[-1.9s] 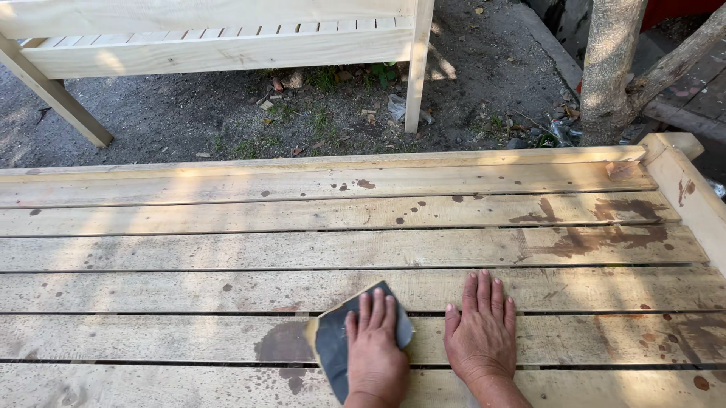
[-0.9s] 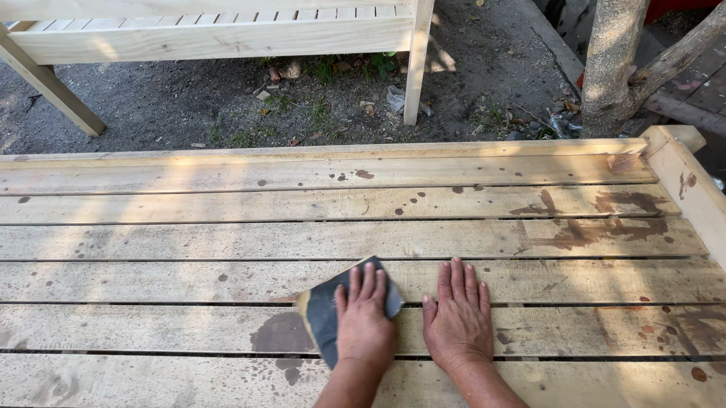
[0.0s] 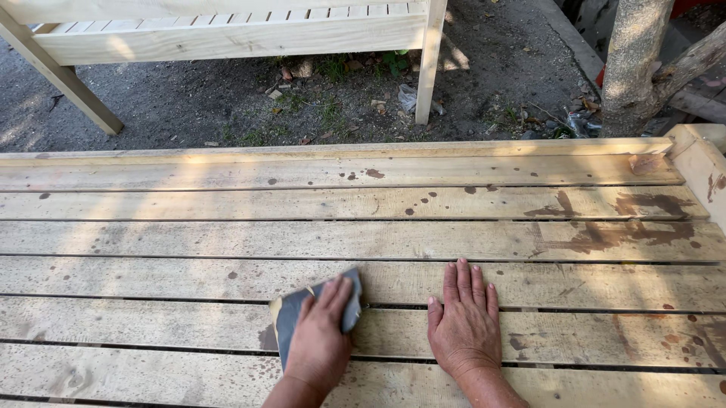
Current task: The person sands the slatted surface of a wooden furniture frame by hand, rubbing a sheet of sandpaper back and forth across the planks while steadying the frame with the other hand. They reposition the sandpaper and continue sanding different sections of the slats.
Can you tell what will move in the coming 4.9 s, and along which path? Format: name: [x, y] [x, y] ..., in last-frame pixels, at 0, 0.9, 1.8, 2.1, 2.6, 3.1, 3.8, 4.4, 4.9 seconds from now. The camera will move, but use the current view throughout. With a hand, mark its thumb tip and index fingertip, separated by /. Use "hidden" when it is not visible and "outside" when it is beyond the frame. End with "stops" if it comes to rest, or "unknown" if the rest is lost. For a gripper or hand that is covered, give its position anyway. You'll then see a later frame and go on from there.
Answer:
dark gray sandpaper sheet: [314, 315] [342, 285] [323, 316] [314, 312] [305, 306] [300, 300] [241, 307] [198, 311] [295, 277]
left hand: [332, 324]/[341, 270] [370, 298]/[365, 256] [343, 330]/[346, 281] [333, 322]/[335, 274] [326, 320]/[326, 274] [318, 314]/[319, 269] [275, 311]/[270, 269] [245, 302]/[230, 267] [329, 292]/[329, 246]
right hand: [433, 300]/[453, 261] [428, 303]/[451, 263] [432, 300]/[456, 264] [433, 300]/[457, 262] [399, 299]/[418, 257] [411, 298]/[428, 255] [395, 294]/[413, 252] [431, 280]/[442, 243] [446, 277]/[459, 241]

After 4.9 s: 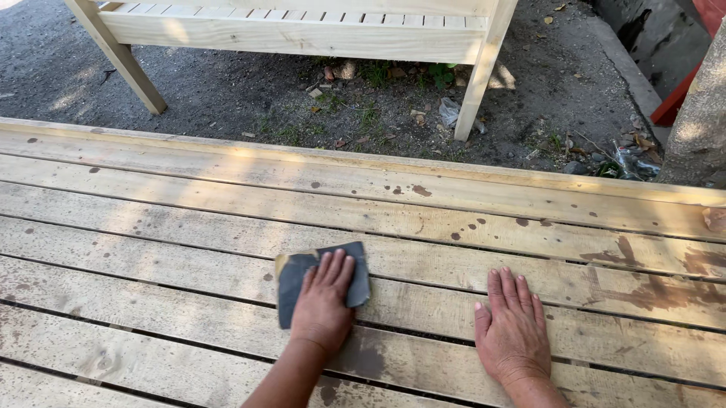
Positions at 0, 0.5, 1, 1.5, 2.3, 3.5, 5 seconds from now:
dark gray sandpaper sheet: [321, 282] [287, 282] [274, 292] [460, 265] [387, 246] [383, 227] [397, 240]
left hand: [353, 302]/[358, 255] [310, 299]/[317, 253] [298, 325]/[304, 267] [446, 278]/[441, 274] [384, 268]/[403, 238] [393, 252]/[407, 216] [401, 262]/[413, 230]
right hand: [475, 305]/[494, 269] [457, 310]/[467, 267] [489, 313]/[488, 277] [460, 283]/[469, 270] [554, 308]/[583, 282] [539, 312]/[574, 286] [512, 305]/[549, 279]

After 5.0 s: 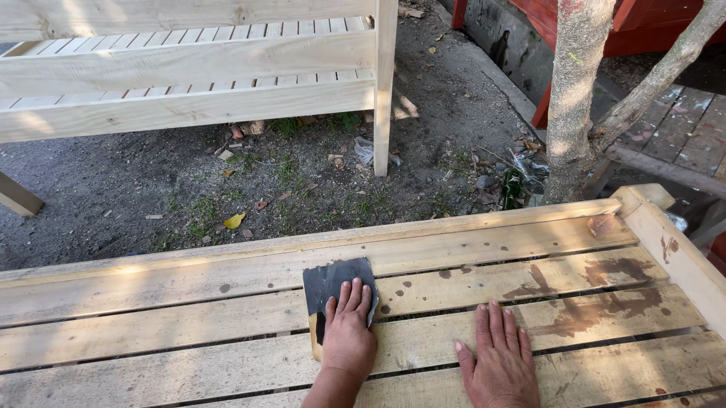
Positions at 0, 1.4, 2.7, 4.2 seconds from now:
dark gray sandpaper sheet: [339, 301] [382, 274] [359, 285] [565, 255]
left hand: [348, 324]/[352, 286] [398, 301]/[400, 265] [383, 317]/[391, 276] [582, 292]/[596, 258]
right hand: [463, 341]/[489, 305] [470, 332]/[486, 295] [488, 329]/[507, 295] [604, 344]/[608, 307]

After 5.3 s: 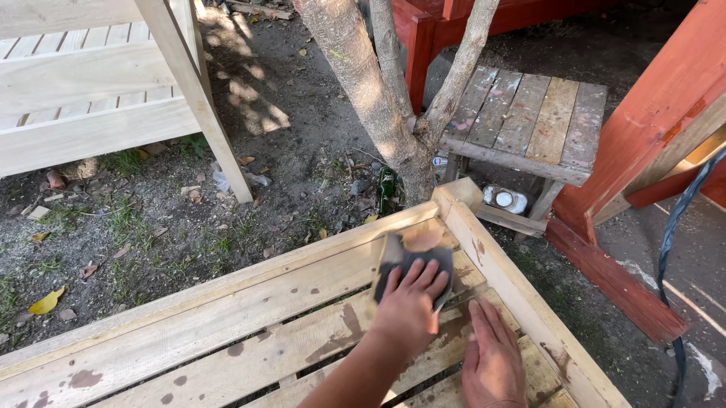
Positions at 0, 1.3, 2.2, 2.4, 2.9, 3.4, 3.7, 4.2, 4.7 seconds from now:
dark gray sandpaper sheet: [412, 270] [339, 332] [373, 260] [362, 257] [371, 249] [363, 250] [215, 301] [334, 263] [126, 384]
left hand: [427, 318]/[440, 276] [366, 370]/[375, 321] [384, 297]/[399, 281] [384, 293]/[397, 281] [401, 286]/[406, 280] [383, 284]/[395, 276] [228, 343]/[255, 327] [344, 293]/[359, 287] outside/[154, 405]
right hand: [475, 334]/[478, 298] [423, 263]/[431, 236] [455, 316]/[458, 285] [452, 316]/[453, 283] [458, 317]/[457, 281] [472, 317]/[469, 285] [467, 346]/[470, 312] [464, 347]/[470, 312] [463, 354]/[471, 320]

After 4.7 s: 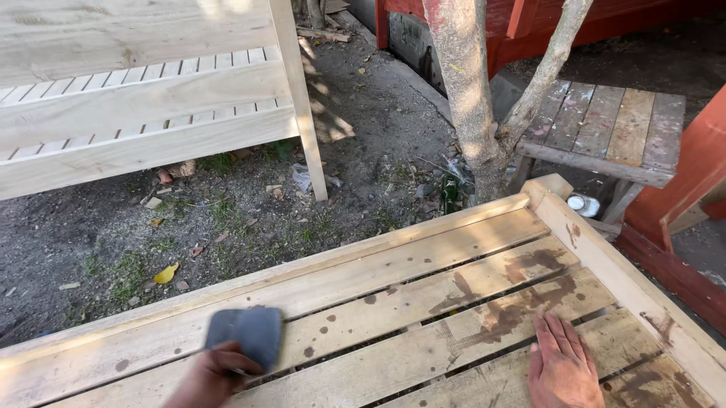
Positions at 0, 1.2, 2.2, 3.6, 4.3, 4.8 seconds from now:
dark gray sandpaper sheet: [244, 340] [501, 255] [318, 310] [289, 364] [400, 325] [532, 275]
left hand: [248, 371]/[266, 360] [523, 281]/[529, 277] [321, 348]/[342, 342] [299, 404]/[319, 399] [411, 361]/[433, 355] [562, 307]/[573, 305]
right hand: [537, 343]/[544, 312] [559, 336]/[567, 306] [566, 375]/[577, 341] [541, 375]/[548, 336] [604, 376]/[596, 339] [590, 387]/[588, 347]

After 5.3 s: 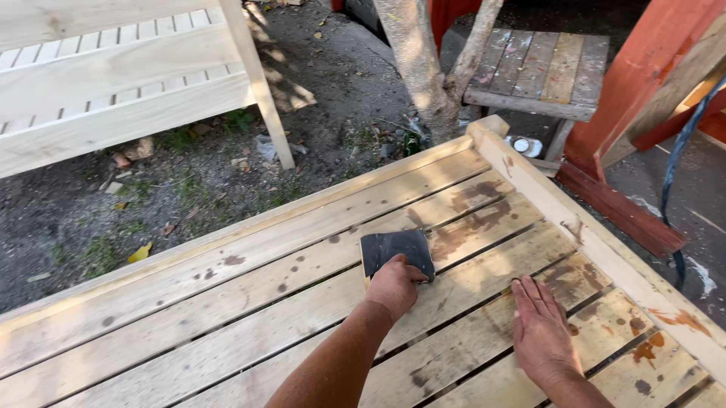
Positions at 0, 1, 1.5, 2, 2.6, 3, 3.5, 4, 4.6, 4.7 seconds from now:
dark gray sandpaper sheet: [397, 256] [434, 279] [504, 242] [501, 240] [472, 258] [468, 259] [501, 241] [478, 253] [488, 247] [506, 237]
left hand: [409, 284]/[426, 280] [455, 313]/[469, 309] [527, 275]/[536, 269] [525, 271]/[532, 264] [509, 300]/[508, 296] [491, 302]/[497, 298] [531, 282]/[533, 276] [510, 295]/[511, 290] [521, 286]/[523, 282] [537, 275]/[537, 271]
right hand: [518, 314]/[519, 282] [552, 318]/[550, 284] [544, 331]/[544, 286] [544, 328]/[546, 282] [543, 328]/[544, 285] [543, 325]/[545, 282] [540, 328]/[550, 283] stops

